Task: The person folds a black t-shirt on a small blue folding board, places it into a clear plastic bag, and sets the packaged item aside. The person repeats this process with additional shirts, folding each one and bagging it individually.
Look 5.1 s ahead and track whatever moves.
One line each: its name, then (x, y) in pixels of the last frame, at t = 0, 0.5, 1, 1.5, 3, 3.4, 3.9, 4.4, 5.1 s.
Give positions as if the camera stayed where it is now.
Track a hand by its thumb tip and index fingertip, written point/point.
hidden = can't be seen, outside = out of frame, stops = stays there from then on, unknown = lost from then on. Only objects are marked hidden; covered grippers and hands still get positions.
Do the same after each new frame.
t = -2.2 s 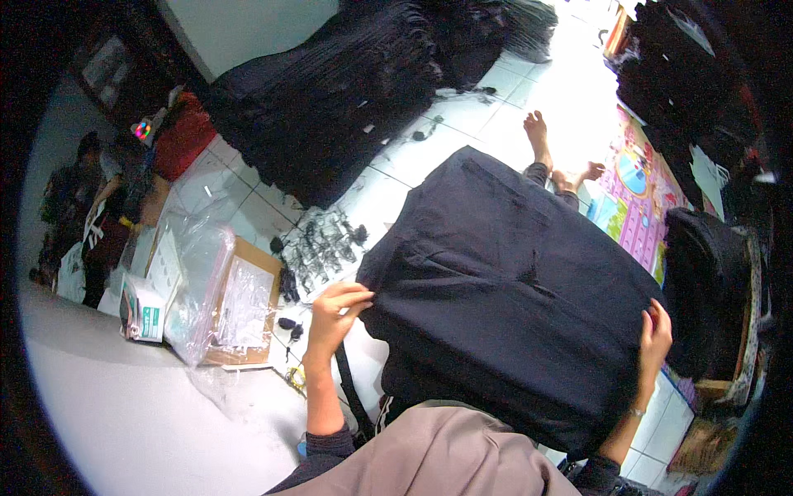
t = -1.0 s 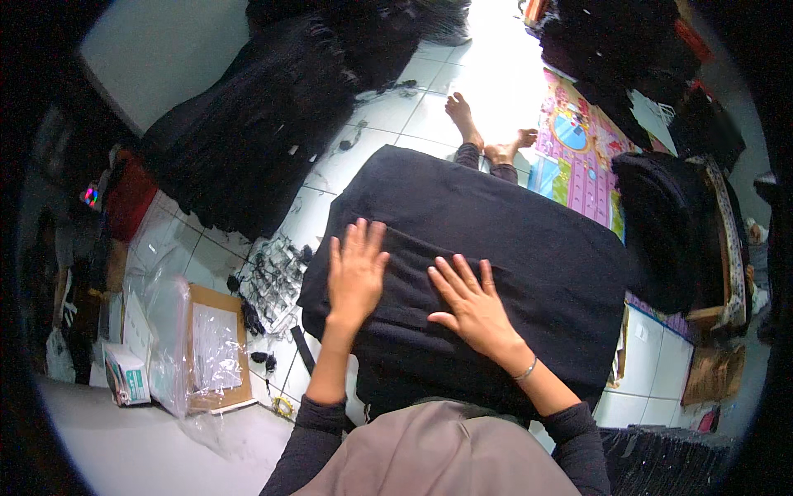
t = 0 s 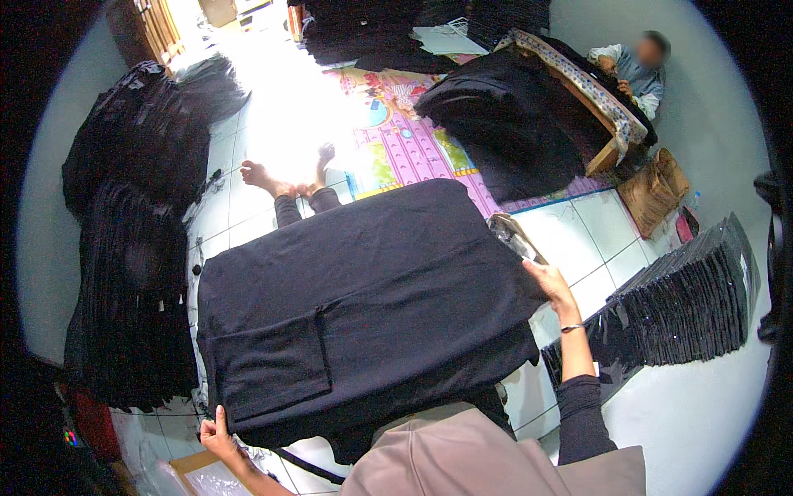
black t-shirt: (372, 316) (376, 320) (366, 317) (368, 312) (358, 340) (370, 345) (363, 326) stops
left hand: (216, 406)/(217, 433) (218, 407)/(217, 434) (209, 412)/(205, 416) (220, 261)/(220, 268) (205, 339)/(203, 346) (180, 347)/(181, 346) (208, 363)/(179, 338) (230, 392)/(236, 356) (275, 329)/(263, 301)
right hand: (524, 263)/(525, 270) (547, 267)/(545, 248) (526, 250)/(524, 244) (471, 168)/(472, 174) (452, 233)/(452, 217) (497, 219)/(505, 227) (498, 244)/(478, 215) (507, 278)/(483, 252) (454, 365)/(358, 370)

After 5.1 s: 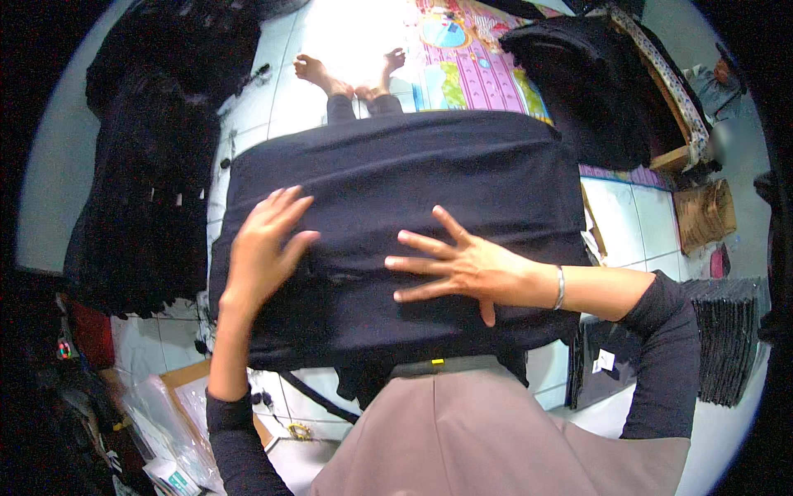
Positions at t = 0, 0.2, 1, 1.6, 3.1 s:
left hand: (311, 235)/(303, 201) (426, 200)/(431, 152) (314, 307)/(306, 245) (255, 311)/(249, 271) (525, 162)/(539, 150)

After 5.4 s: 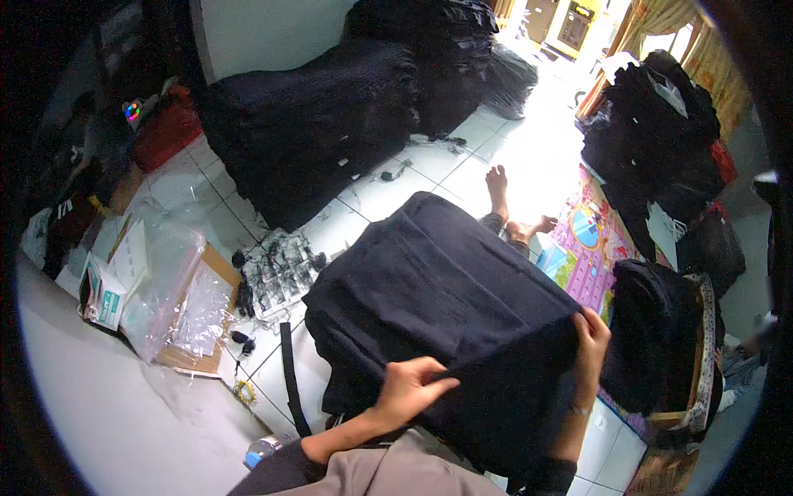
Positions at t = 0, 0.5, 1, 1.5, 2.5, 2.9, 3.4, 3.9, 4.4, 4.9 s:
black t-shirt: (452, 341) (410, 325) (412, 304) (558, 304) (493, 334) stops
left hand: (457, 379)/(447, 374) (312, 300)/(305, 305) (316, 283)/(305, 285) (458, 207)/(476, 196) (452, 291)/(461, 263) (475, 284)/(468, 250) unknown
right hand: (575, 317)/(576, 309) (396, 214)/(404, 223) (451, 163)/(451, 188) (457, 362)/(505, 377) (529, 403)/(546, 380) (557, 316)/(566, 313) (510, 303)/(523, 284) (515, 384)/(548, 364) (497, 315)/(501, 297) (510, 397)/(522, 373)

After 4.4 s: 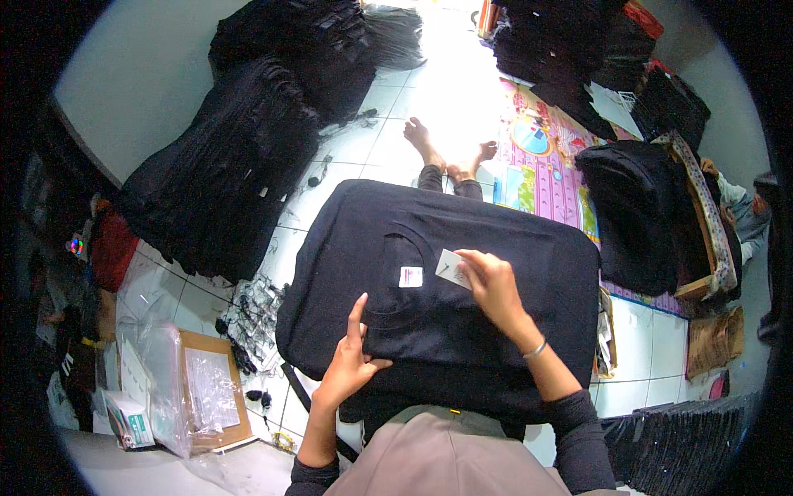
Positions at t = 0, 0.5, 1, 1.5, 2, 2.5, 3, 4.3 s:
black t-shirt: (446, 298) (446, 298) (463, 303) (437, 293) (440, 302) (451, 302) (455, 312) (561, 343)
clear plastic bag: hidden hidden hidden hidden (174, 363) (162, 353) (151, 355) (379, 281)
left hand: (389, 364)/(368, 300) (372, 331)/(401, 310) (400, 246)/(377, 261) (412, 253)/(392, 269) (160, 314)/(159, 316) (170, 352)/(170, 357) (122, 343)/(124, 343) (444, 309)/(441, 279)
right hand: (462, 271)/(458, 251) (515, 345)/(517, 316) (560, 308)/(569, 304) (456, 268)/(447, 253) (425, 259)/(413, 241) (418, 263)/(406, 245) (403, 283)/(387, 254) (566, 301)/(583, 262)

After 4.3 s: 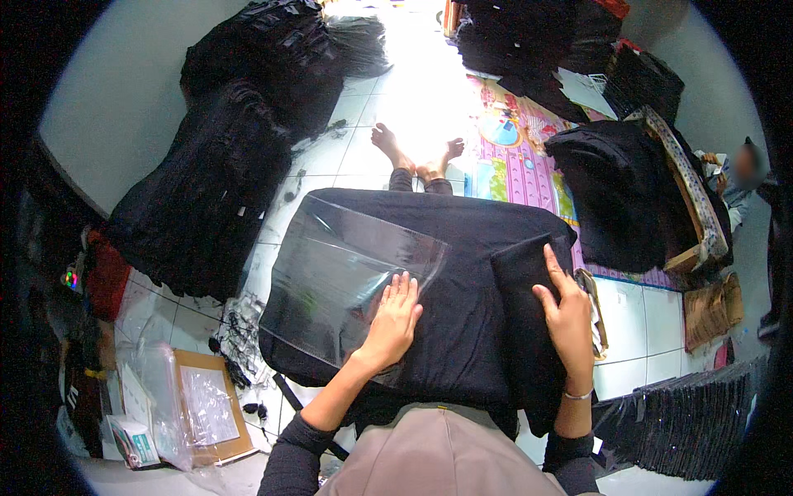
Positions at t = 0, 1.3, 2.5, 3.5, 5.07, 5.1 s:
black t-shirt: (535, 329) (486, 338) (476, 341) (475, 354) (440, 286) (440, 285)
clear plastic bag: (353, 285) (374, 265) (376, 271) (415, 293) (434, 280) (434, 279)
left hand: (417, 306)/(413, 278) (426, 300)/(435, 282) (433, 276)/(441, 259) (388, 349)/(404, 387) (407, 328)/(411, 340) (408, 328)/(411, 341)
right hand: (537, 287)/(550, 245) (494, 305)/(496, 260) (471, 312)/(464, 265) (553, 398)/(555, 388) (437, 285)/(431, 251) (432, 266)/(429, 231)

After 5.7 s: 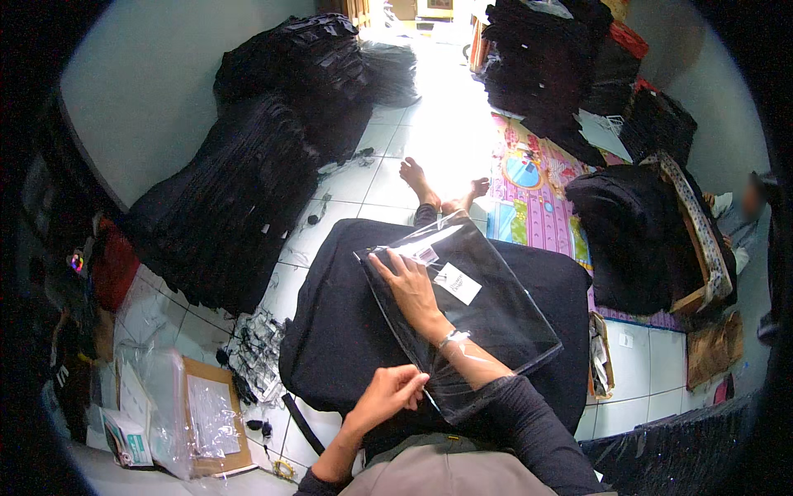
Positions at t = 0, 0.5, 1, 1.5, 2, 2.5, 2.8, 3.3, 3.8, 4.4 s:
black t-shirt: (461, 316) (464, 321) (464, 321) (511, 260) (481, 340) (482, 337) (456, 338) (443, 328) (490, 216) (470, 331)
clear plastic bag: (458, 316) (464, 321) (464, 321) (518, 260) (481, 340) (482, 337) (456, 341) (443, 333) (492, 186) (470, 337)
left hand: (426, 376)/(420, 390) (387, 275)/(382, 252) (363, 303)/(346, 277) (366, 321)/(352, 296) (438, 403)/(436, 383) (476, 428)/(497, 415) (446, 424)/(460, 416) (352, 382)/(354, 379) (278, 174)/(302, 164) (333, 374)/(358, 356)
right hand: (395, 280)/(373, 255) (414, 376)/(403, 348) (514, 332)/(535, 308) (534, 219)/(548, 218) (458, 334)/(461, 299) (401, 313)/(406, 279) (474, 259)/(482, 238) (517, 382)/(516, 377) (642, 221)/(642, 220) (584, 346)/(579, 340)

